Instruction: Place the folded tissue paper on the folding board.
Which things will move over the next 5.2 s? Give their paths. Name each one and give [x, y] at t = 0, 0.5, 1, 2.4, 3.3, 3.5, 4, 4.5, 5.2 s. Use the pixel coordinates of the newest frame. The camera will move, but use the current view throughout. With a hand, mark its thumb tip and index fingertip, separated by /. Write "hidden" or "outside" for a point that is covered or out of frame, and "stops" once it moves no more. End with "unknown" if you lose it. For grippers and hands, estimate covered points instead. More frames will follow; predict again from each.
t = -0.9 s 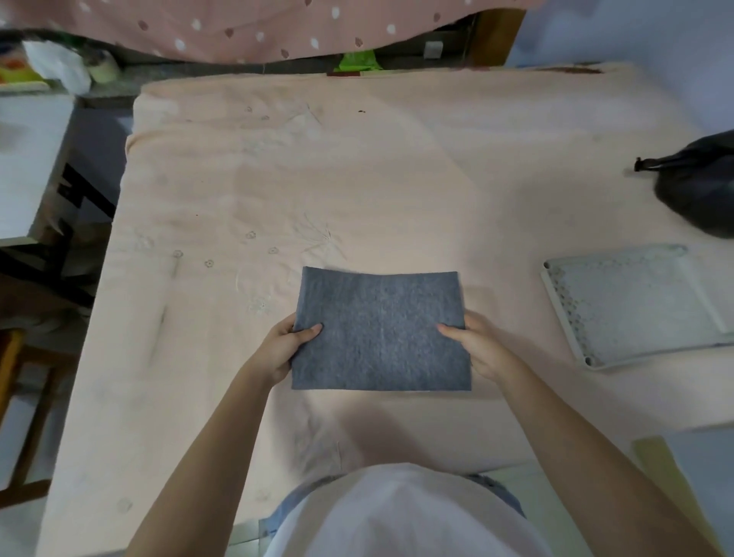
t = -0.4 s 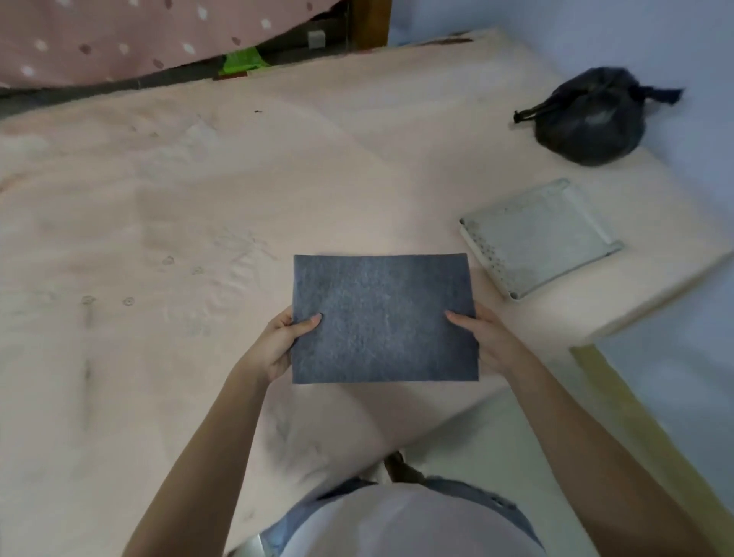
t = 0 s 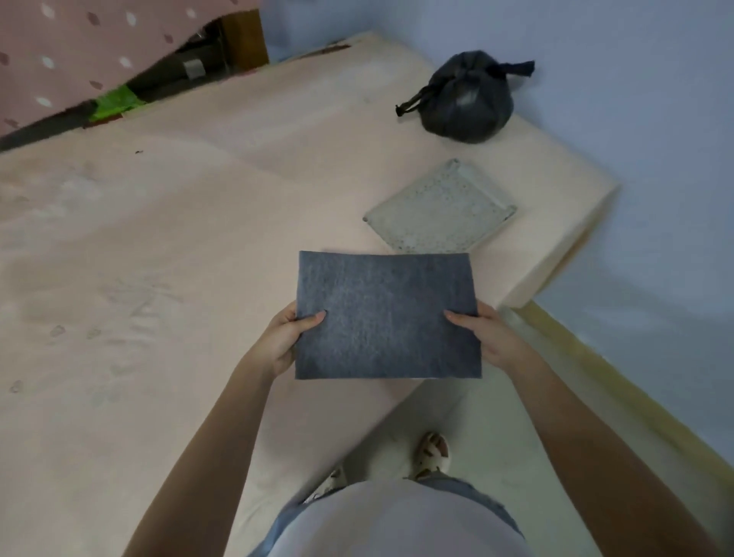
folded grey tissue paper sheet: [387, 316] [712, 228] [721, 124] [596, 81] [532, 85] [533, 78] [531, 66] [534, 64] [558, 76]
left hand: [326, 312]/[328, 300] [457, 263]/[454, 253] [456, 227]/[452, 218] [411, 235]/[390, 238] [432, 225]/[400, 215] [426, 223]/[393, 218] [426, 216]/[401, 210] [408, 219]/[377, 220] [440, 241]/[452, 240]
right hand: [441, 310]/[437, 299] [556, 271]/[553, 259] [545, 217]/[543, 209] [465, 197]/[466, 182] [447, 203]/[439, 184] [446, 202]/[442, 181] [433, 209]/[418, 197] [451, 192]/[446, 175] [462, 224]/[458, 233]

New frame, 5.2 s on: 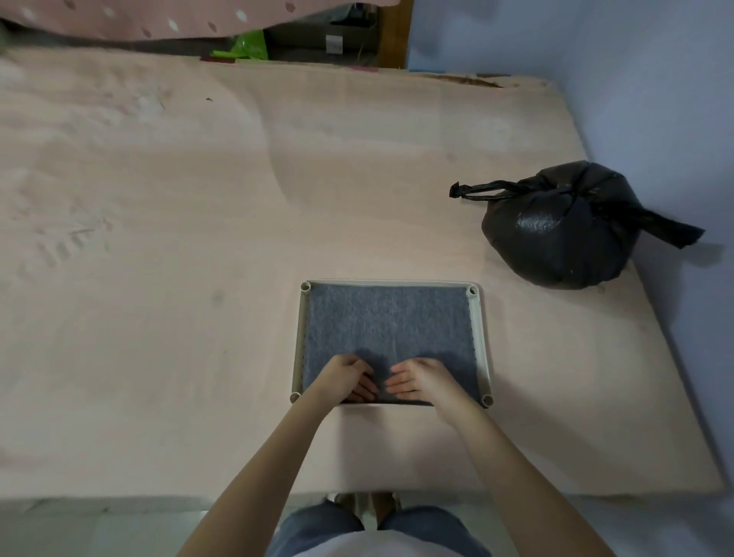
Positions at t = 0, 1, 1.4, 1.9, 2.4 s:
folded grey tissue paper sheet: [391, 342] [422, 388] [389, 430] stops
left hand: [360, 367]/[373, 377] [357, 392]/[349, 324] [330, 374]/[323, 326] [285, 351]/[279, 321] [268, 345]/[257, 315]
right hand: [406, 369]/[391, 375] [420, 397]/[420, 322] [450, 372]/[458, 325] [420, 354]/[432, 317] [446, 365]/[450, 320]

